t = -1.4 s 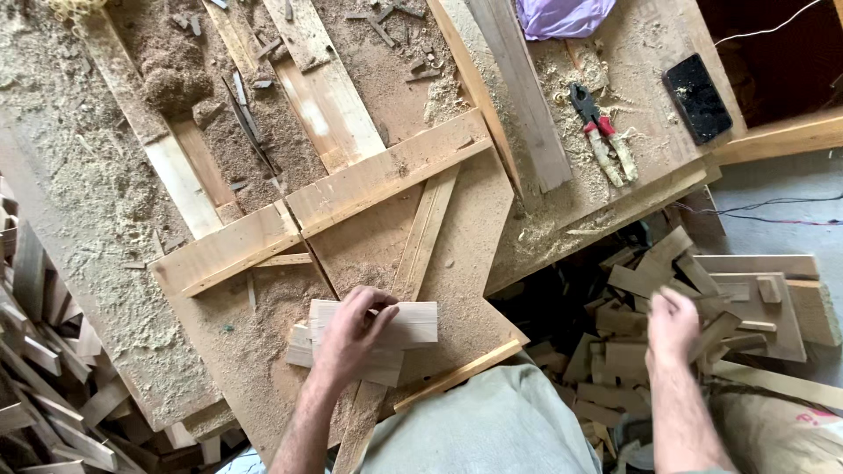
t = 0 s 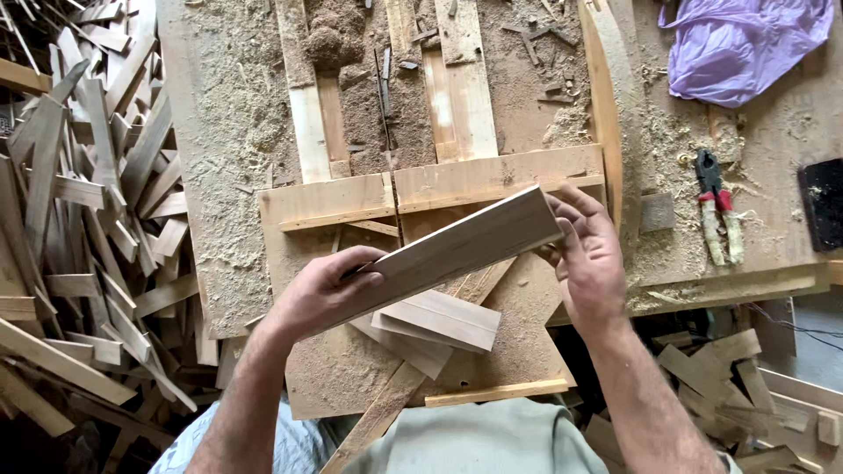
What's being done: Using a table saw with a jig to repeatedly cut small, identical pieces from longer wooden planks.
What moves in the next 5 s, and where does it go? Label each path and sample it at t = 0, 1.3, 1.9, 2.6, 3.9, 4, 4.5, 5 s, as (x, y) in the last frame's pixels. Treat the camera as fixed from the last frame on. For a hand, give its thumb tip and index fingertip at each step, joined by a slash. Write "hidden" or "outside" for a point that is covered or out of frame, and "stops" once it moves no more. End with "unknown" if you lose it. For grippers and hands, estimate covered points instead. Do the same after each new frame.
wooden crosscut sled jig: (428, 274) (428, 274) (429, 249) (422, 210) (423, 262) (424, 243) (418, 177) (423, 261)
grey-brown wooden plank: (441, 257) (262, 208) (261, 191) (252, 143) (353, 187) (352, 168) (343, 98) (311, 197)
left hand: (380, 282)/(387, 262) (345, 224)/(343, 180) (355, 220)/(362, 174) (348, 175)/(357, 126) (342, 231)/(343, 183) (341, 213)/(343, 167) (335, 145)/(338, 94) (344, 221)/(345, 187)
right hand: (566, 220)/(562, 188) (393, 197)/(402, 197) (460, 196)/(461, 184) (446, 147)/(451, 137) (455, 196)/(441, 161) (451, 180)/(440, 143) (446, 115)/(433, 72) (465, 191)/(469, 184)

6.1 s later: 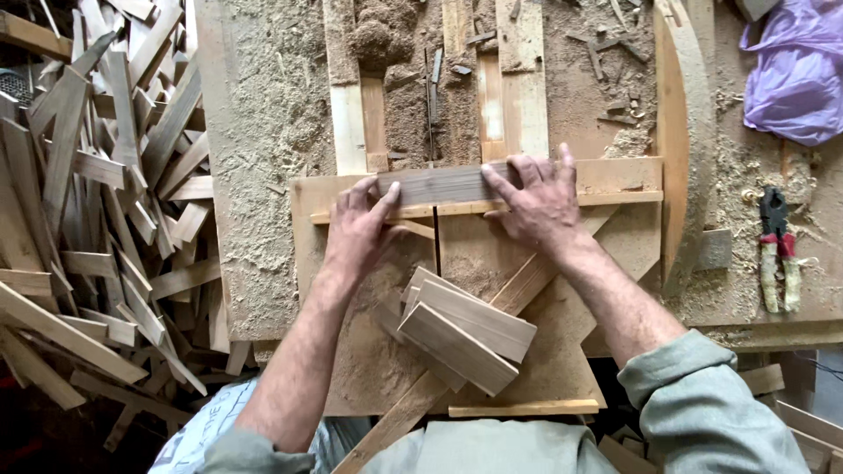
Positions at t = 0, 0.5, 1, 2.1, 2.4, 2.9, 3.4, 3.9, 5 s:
wooden crosscut sled jig: (464, 274) (464, 195) (471, 286) stops
grey-brown wooden plank: (448, 184) (450, 100) (407, 191) hidden hidden hidden hidden hidden hidden
short brown wooden piece: hidden hidden (487, 191) (454, 348) (450, 346) (449, 351) (462, 382) (413, 386) hidden
stack of short wooden pieces: (456, 334) (456, 334) (456, 334) (456, 334) (446, 338) (434, 340) (452, 372) (399, 377) hidden
left hand: (400, 235)/(397, 188) (398, 152)/(398, 101) (396, 196)/(387, 165) (426, 376)/(401, 362) (455, 352)/(423, 342) (412, 366)/(407, 344) (405, 374)/(455, 354) (418, 423)/(342, 377) outside/(295, 471)
right hand: (485, 207)/(486, 166) (498, 126)/(485, 87) (518, 195)/(521, 185) (692, 419)/(694, 407) (464, 347)/(481, 303) (442, 381)/(452, 328) (443, 422)/(445, 349) (397, 403)/(380, 360) outside

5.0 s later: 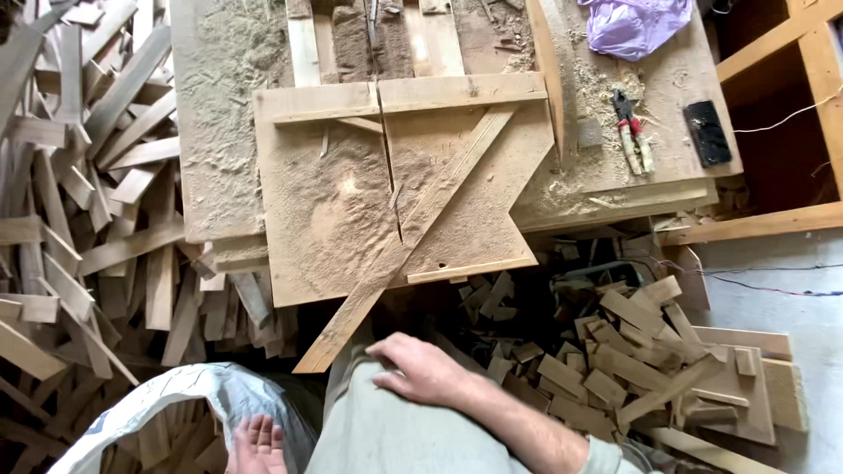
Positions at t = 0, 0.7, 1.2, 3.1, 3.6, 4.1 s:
left hand: (237, 426)/(249, 418) (231, 448)/(237, 439) (162, 302)/(162, 300) unknown
right hand: (373, 381)/(369, 352) (336, 382)/(331, 355) (232, 235)/(220, 209) (178, 206)/(192, 175) stops

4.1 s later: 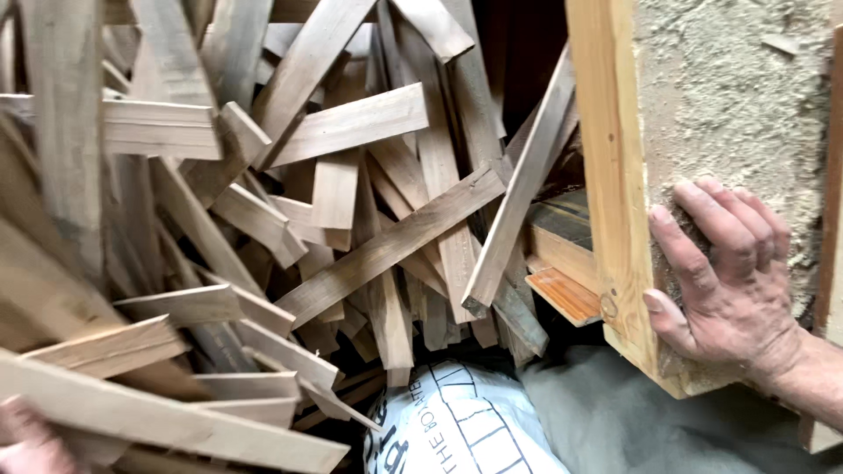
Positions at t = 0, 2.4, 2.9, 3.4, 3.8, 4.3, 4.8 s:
bundle of long wooden planks: (86, 362) (318, 301) (339, 300) (395, 283) (481, 300) (841, 288) outside
long pale tapered plank: (119, 411) (315, 284) (340, 237) (399, 178) (511, 192) outside outside
right hand: (647, 296)/(655, 211) (285, 305)/(292, 293) (274, 345)/(272, 329) (296, 472)/(268, 351) outside/(503, 373) unknown

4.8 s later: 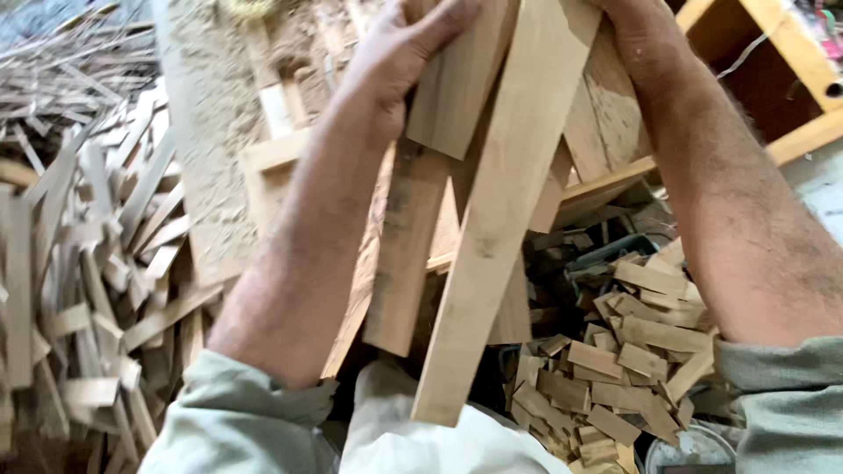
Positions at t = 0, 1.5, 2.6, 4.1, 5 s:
bundle of long wooden planks: (507, 92) (563, 47) (537, 81) (534, 71) (534, 71)
long pale tapered plank: (540, 72) (563, 51) (535, 90) (515, 75) (530, 30)
left hand: (477, 10)/(452, 19) (525, 32)/(547, 47) (516, 5)/(488, 37) (546, 158)/(544, 150) (406, 260)/(407, 246)
right hand: outside outside (531, 21)/(546, 5) (590, 148)/(599, 120) (600, 161)/(607, 157)

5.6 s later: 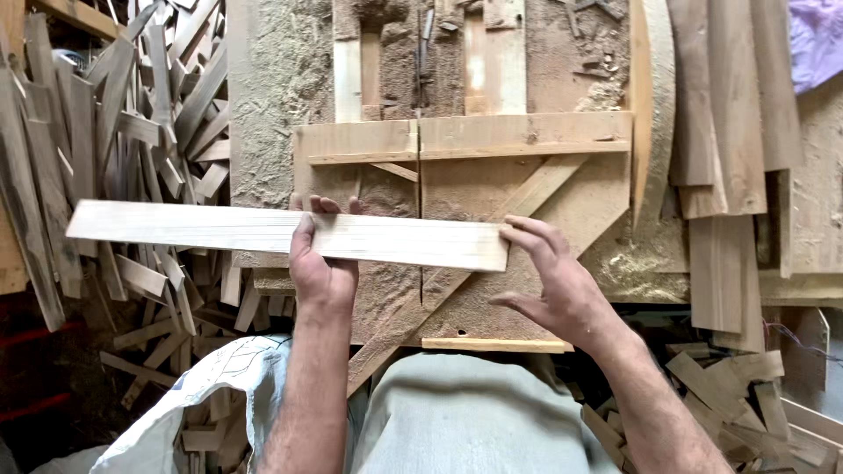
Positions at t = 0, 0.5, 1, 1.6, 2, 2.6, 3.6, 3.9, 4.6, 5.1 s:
wooden crosscut sled jig: (445, 221) (445, 221) (445, 221) (445, 220) (449, 191) (448, 168) (446, 227) stops
long pale tapered plank: (290, 232) (232, 164) (243, 140) (253, 141) (255, 114) (254, 90) (254, 148) (253, 149) (257, 153) (343, 147)
tiny wooden offcut: hidden hidden hidden hidden hidden hidden (430, 150) (430, 141) (471, 104) (599, 131)
left hand: (308, 219)/(300, 197) (282, 180)/(277, 178) (287, 156)/(280, 163) (377, 176)/(387, 140) (379, 149)/(389, 109) (378, 123)/(390, 80) (370, 172)/(378, 148) (371, 174)/(380, 148) (375, 171)/(382, 152) (477, 168)/(483, 147)
right hand: (495, 300)/(500, 228) (443, 183)/(453, 174) (426, 151)/(427, 148) (466, 165)/(470, 147) (497, 136)/(497, 123) (491, 100)/(495, 98) (447, 141)/(455, 126) (423, 146)/(438, 129) (464, 109)/(468, 109) (599, 126)/(600, 114)

